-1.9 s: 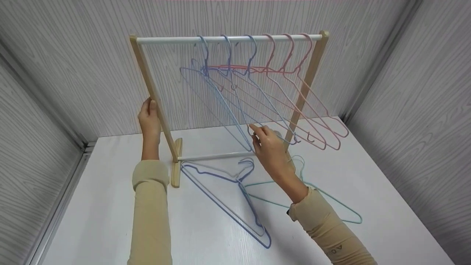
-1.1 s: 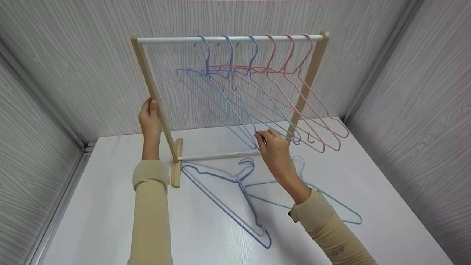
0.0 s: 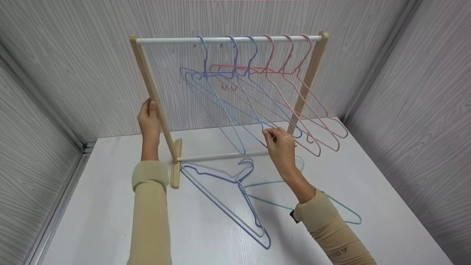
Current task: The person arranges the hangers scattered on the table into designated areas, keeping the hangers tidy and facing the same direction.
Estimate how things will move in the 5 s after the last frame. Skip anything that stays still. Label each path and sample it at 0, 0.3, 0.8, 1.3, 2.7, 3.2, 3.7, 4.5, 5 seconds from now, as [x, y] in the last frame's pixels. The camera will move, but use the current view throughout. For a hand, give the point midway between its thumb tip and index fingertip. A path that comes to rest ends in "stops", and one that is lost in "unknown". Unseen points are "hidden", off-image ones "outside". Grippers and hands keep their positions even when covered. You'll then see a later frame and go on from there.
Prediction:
right hand: [261, 128] [260, 127] [239, 123] [221, 128] [241, 126] [243, 134] [234, 180] [245, 197] [245, 191]

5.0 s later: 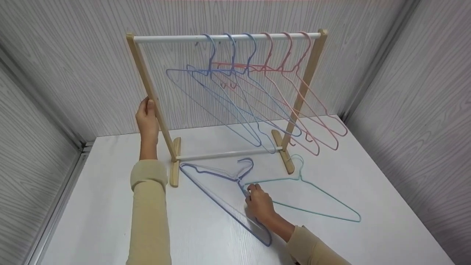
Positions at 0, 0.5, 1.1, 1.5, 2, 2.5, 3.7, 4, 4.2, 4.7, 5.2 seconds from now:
dark blue notched hanger: [230, 196] [230, 196] [230, 196] [230, 196] [230, 196] [229, 198] [243, 184] [254, 181] [256, 180] [262, 171] [233, 192]
white wire hanger: [227, 188] [226, 187] [225, 184] [214, 199] [202, 204] stops
right hand: [244, 190] [244, 187] [243, 188] [230, 192] [223, 199] [247, 197] [256, 177] [266, 174] [268, 173] [274, 172] [248, 185]

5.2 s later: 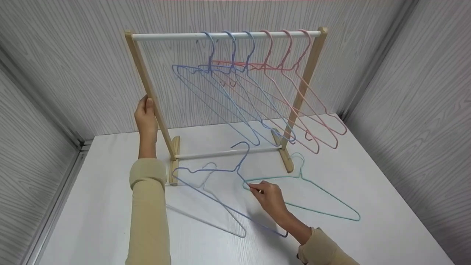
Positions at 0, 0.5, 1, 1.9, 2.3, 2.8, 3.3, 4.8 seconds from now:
dark blue notched hanger: [233, 191] [219, 188] [217, 171] [216, 107] [210, 95] [199, 105] [204, 102] [196, 99]
right hand: [247, 183] [230, 180] [230, 161] [231, 101] [219, 87] [206, 96] [208, 100] [208, 112]

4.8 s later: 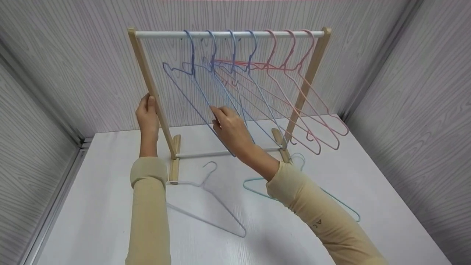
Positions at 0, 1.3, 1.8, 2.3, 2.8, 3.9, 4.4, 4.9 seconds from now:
white wire hanger: [201, 202] [201, 202] [201, 202] [201, 202] [201, 202] [197, 199] [196, 192] [204, 176]
right hand: [209, 111] [213, 121] [208, 157] [218, 193] [225, 201] [216, 191] [218, 186] [220, 175]

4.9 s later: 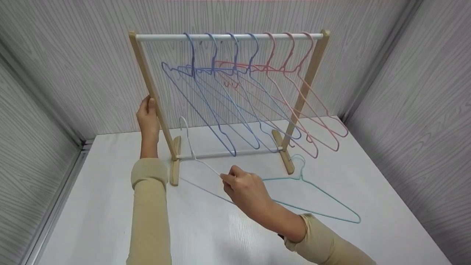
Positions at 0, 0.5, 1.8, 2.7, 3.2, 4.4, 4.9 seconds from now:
white wire hanger: [204, 177] [201, 154] [204, 101] [192, 103] [189, 103] [180, 102] [182, 102]
right hand: [220, 176] [217, 155] [215, 95] [204, 107] [199, 113] [192, 114] [193, 116]

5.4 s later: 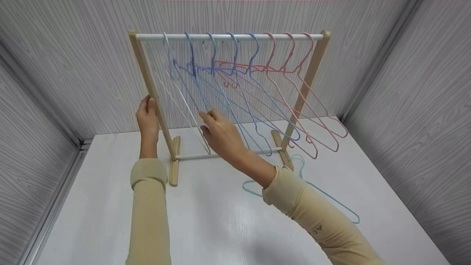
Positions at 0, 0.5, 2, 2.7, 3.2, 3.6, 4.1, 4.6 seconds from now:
teal wire hanger: [301, 197] [301, 197] [300, 195] [298, 199] [287, 194] [273, 196] [259, 197] [256, 192]
right hand: [198, 117] [227, 130] [323, 191] [326, 197] [312, 191] [294, 197] [280, 199] [277, 194]

